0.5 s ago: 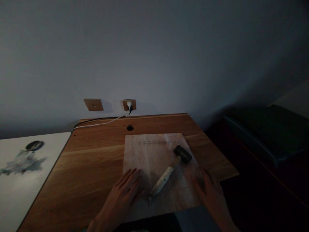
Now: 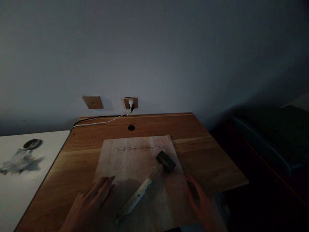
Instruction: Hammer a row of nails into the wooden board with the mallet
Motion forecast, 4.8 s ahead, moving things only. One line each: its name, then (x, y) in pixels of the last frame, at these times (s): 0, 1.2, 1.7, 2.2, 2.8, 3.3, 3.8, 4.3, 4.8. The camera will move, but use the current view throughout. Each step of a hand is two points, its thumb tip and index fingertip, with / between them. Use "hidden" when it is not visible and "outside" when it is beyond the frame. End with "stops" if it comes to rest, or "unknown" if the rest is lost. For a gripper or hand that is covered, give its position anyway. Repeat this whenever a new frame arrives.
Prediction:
left hand: (106, 190)/(116, 180) (118, 149)/(121, 153) (121, 150)/(124, 152) (124, 150)/(127, 151) (127, 150)/(129, 147) (127, 148)/(133, 149) (131, 146)/(131, 149) (129, 148)/(130, 150) (130, 149)/(131, 150)
right hand: (188, 185)/(185, 176) (152, 146)/(150, 149) (144, 147)/(142, 149) (145, 146)/(140, 149) (139, 147)/(135, 149) (140, 149)/(132, 147) (144, 156)/(137, 151) (144, 159)/(137, 153) (143, 159)/(137, 161)

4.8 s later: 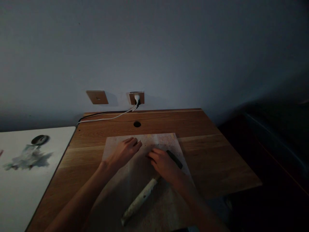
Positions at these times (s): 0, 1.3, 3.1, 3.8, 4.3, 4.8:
square wooden board: (142, 181) (142, 181) (103, 180) (144, 190) (146, 194) (147, 194)
black-headed mallet with white handle: (154, 182) (154, 182) (108, 182) (158, 193) stops
left hand: (137, 147)/(138, 148) (143, 172)/(149, 163) unknown
right hand: (151, 157)/(144, 160) (182, 186)/(189, 171) (149, 184)/(151, 171) (194, 186)/(194, 178) (197, 192)/(196, 183) (197, 191)/(196, 181)

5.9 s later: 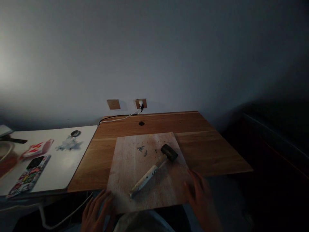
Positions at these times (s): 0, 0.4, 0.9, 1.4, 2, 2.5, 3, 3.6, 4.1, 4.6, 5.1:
black-headed mallet with white handle: (155, 168) (154, 170) (160, 174) (175, 172) (182, 172) (180, 174) stops
small metal nail: hidden hidden hidden hidden hidden hidden hidden hidden hidden (153, 149) (157, 138)
left hand: (109, 208)/(115, 196) (134, 194)/(137, 184) (145, 209)/(150, 198) (156, 231)/(162, 223) (140, 197)/(144, 198) (138, 189)/(143, 185) (142, 154)/(142, 145) (148, 154)/(152, 153) (151, 154)/(154, 154) (152, 152)/(156, 152) (154, 141)/(159, 140)
right hand: (186, 182)/(187, 171) (158, 176)/(160, 170) (165, 167)/(171, 173) (173, 161)/(170, 162) (177, 163)/(177, 159) (176, 165)/(176, 161) (172, 159)/(175, 155) stops

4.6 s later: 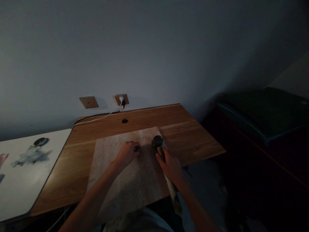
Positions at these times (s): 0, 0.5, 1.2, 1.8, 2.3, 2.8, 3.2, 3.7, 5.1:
black-headed mallet with white handle: (165, 169) (166, 170) (166, 169) (166, 170) (166, 169) (167, 160) (162, 157) stops
small metal nail: (138, 148) (141, 135) (147, 133) (148, 135) (149, 135) stops
left hand: (136, 151)/(141, 150) (138, 139)/(143, 137) (146, 135)/(150, 133) (147, 138)/(150, 137) stops
right hand: (158, 153)/(159, 151) (158, 154)/(160, 151) (157, 153)/(160, 155) (157, 152)/(160, 153) (157, 150)/(158, 154) (155, 139)/(158, 144) (152, 136)/(155, 142) stops

